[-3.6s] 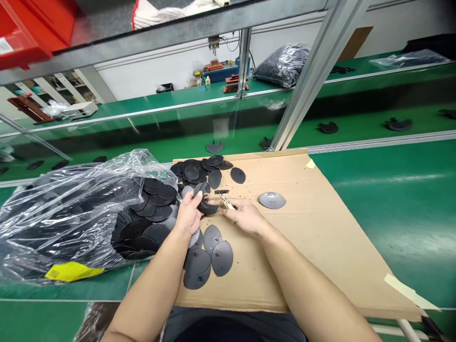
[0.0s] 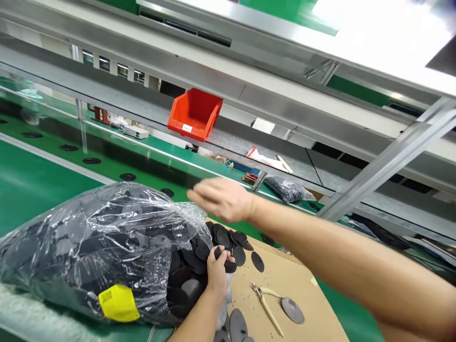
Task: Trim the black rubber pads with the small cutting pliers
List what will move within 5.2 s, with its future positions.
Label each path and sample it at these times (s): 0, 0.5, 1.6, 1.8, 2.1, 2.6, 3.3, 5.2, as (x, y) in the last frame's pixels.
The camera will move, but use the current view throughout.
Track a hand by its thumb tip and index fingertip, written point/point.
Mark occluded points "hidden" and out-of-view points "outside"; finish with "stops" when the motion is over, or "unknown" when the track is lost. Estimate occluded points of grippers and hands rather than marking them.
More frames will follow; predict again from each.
stack of black rubber pads: (226, 260) (231, 259) (264, 283) (262, 282) (256, 283) (254, 283) (253, 279) hidden
left hand: (227, 249)/(223, 249) (227, 248)/(225, 248) (242, 270)/(235, 264) (242, 270)/(235, 264) (253, 287)/(243, 270) (250, 280)/(241, 270) (251, 279)/(240, 272) (246, 282)/(238, 270)
right hand: (197, 201)/(185, 196) (207, 195)/(208, 193) (266, 285)/(260, 276) (264, 285)/(259, 278) (260, 288)/(253, 284) (264, 286)/(258, 291) (262, 289)/(260, 296) outside

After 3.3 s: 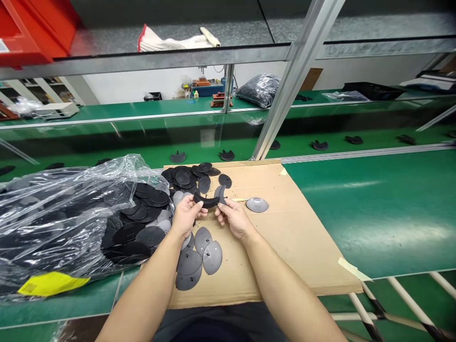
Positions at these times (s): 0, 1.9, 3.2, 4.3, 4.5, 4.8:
small cutting pliers with cream handles: (239, 199) (239, 199) hidden (231, 179) (217, 195) (214, 198)
stack of black rubber pads: (177, 158) (177, 158) (155, 151) (185, 191) (187, 191) (191, 191)
left hand: (205, 201)/(200, 199) (205, 204)/(200, 198) (191, 192)/(191, 192) (191, 194)/(189, 192) (192, 194)/(189, 194) (192, 195)/(187, 197)
right hand: (218, 204)/(220, 209) (357, 193)/(355, 192) (165, 155)/(165, 151) (232, 185)/(224, 181) (215, 199)/(213, 189) (212, 200)/(211, 190)

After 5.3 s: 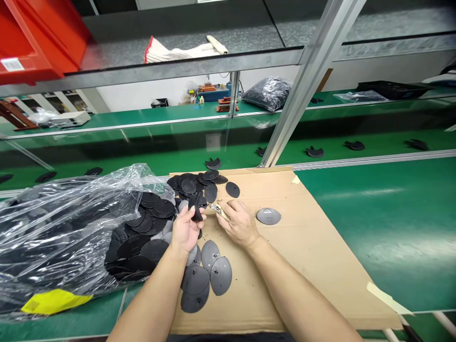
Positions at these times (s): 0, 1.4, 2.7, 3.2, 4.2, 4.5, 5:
small cutting pliers with cream handles: (219, 210) (211, 223) (263, 204) (228, 211) (225, 222) (223, 227) (236, 208)
stack of black rubber pads: (197, 205) (198, 214) (195, 211) (204, 213) (209, 216) (210, 219) (173, 160)
single oval rubber pad: (269, 216) (269, 216) (252, 210) (211, 211) hidden hidden hidden
left hand: (197, 208)/(192, 209) (198, 203)/(200, 203) (205, 209)/(201, 207) (211, 213)/(208, 205) (208, 210)/(209, 207) (209, 213)/(212, 210) (173, 164)/(171, 156)
right hand: (219, 213)/(217, 204) (211, 227)/(208, 215) (253, 210)/(255, 208) (216, 209)/(220, 211) (215, 220)/(210, 216) (217, 223)/(210, 219) (225, 207)/(228, 200)

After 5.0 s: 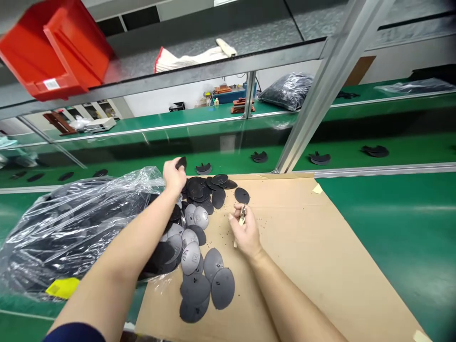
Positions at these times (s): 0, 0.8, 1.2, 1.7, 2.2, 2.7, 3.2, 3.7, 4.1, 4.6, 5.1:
small cutting pliers with cream handles: (242, 217) (243, 218) (222, 225) (217, 225) (219, 226) (226, 222) (218, 227) (210, 235) (211, 234) (229, 220) (245, 194)
stack of black rubber pads: (181, 163) (146, 166) stops
stack of black rubber pads: (204, 168) (209, 162) (195, 223) (194, 220) (195, 220) (189, 215) (197, 219) (196, 225) (197, 228) (202, 218) (197, 215)
left hand: (181, 168)/(180, 160) (211, 164)/(206, 158) (197, 213)/(196, 206) (195, 213)/(195, 206) (196, 213)/(195, 207) (196, 215)/(192, 208) (193, 212)/(192, 209) (199, 213)/(201, 213) (201, 215)/(203, 214) stops
right hand: (231, 214)/(235, 207) (233, 211)/(242, 203) (219, 228)/(217, 211) (216, 229)/(214, 213) (223, 230)/(214, 220) (223, 226)/(218, 215) (218, 232)/(212, 219) (212, 238)/(206, 223) (216, 240)/(208, 226) (227, 224)/(221, 216) (240, 199)/(244, 195)

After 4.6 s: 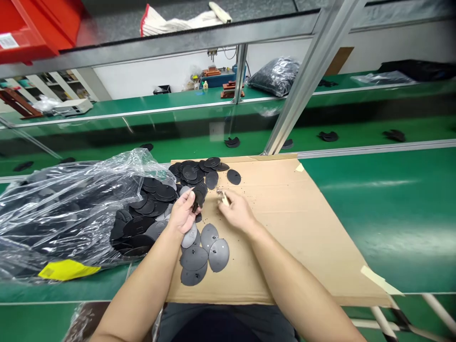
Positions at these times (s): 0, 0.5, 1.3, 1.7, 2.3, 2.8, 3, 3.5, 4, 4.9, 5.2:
small cutting pliers with cream handles: (224, 198) (237, 174) (229, 176) (228, 180) (225, 203) (226, 199) (226, 200) (225, 202) (220, 211) (238, 192) (245, 193)
stack of black rubber pads: (199, 196) (198, 193) (195, 193) (195, 193) (202, 196) (204, 201) (206, 203) (205, 201) (204, 205) (182, 164) (176, 154)
stack of black rubber pads: (232, 143) (232, 143) (232, 143) (232, 143) (232, 143) (232, 143) (232, 143) (232, 143) (232, 143) (232, 143) (229, 133)
single oval rubber pad: (234, 177) (231, 179) (223, 183) (225, 185) (208, 195) hidden hidden hidden hidden hidden hidden
left hand: (198, 192)/(197, 190) (199, 195)/(197, 193) (201, 197)/(198, 195) (201, 199)/(198, 196) (207, 201)/(203, 194) (210, 202)/(206, 197) (210, 204)/(208, 199) (208, 201)/(205, 195) (204, 200)/(210, 196) (188, 146)/(188, 141) (215, 143)/(203, 141)
right hand: (221, 201)/(216, 195) (232, 179)/(236, 176) (223, 182)/(230, 180) (228, 191)/(230, 184) (216, 194)/(216, 202) (214, 201)/(215, 200) (211, 203)/(214, 204) (211, 203)/(213, 202) (212, 209)/(206, 207) (230, 187)/(228, 189) (235, 187)/(238, 187)

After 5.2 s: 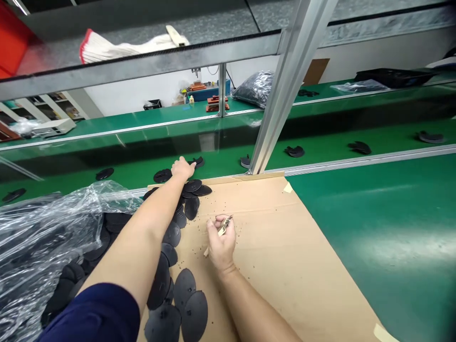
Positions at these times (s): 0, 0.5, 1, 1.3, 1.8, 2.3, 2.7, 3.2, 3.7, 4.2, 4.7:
small cutting pliers with cream handles: (223, 228) (218, 224) (192, 242) (182, 254) (179, 254) (192, 242) (165, 277) (173, 260) (176, 261) (185, 253) (185, 281)
stack of black rubber pads: (197, 162) (192, 163) (119, 285) (120, 284) (120, 280) (125, 272) (124, 276) (130, 279) (136, 283) (140, 276) (118, 265)
left hand: (195, 164)/(184, 161) (192, 164)/(188, 153) (152, 232)/(156, 223) (152, 235)/(157, 228) (151, 234)/(156, 229) (161, 247)/(153, 233) (157, 240)/(158, 226) (158, 234)/(163, 236) (162, 237)/(167, 239) (160, 236)/(163, 232) (153, 237)/(148, 233)
right hand: (211, 222)/(216, 220) (208, 220)/(217, 208) (186, 247)/(186, 226) (179, 258)/(174, 240) (183, 256)/(173, 241) (185, 250)/(180, 237) (162, 286)/(155, 266) (173, 270)/(167, 251) (178, 267)/(172, 255) (190, 261)/(184, 259) (186, 296)/(181, 293)

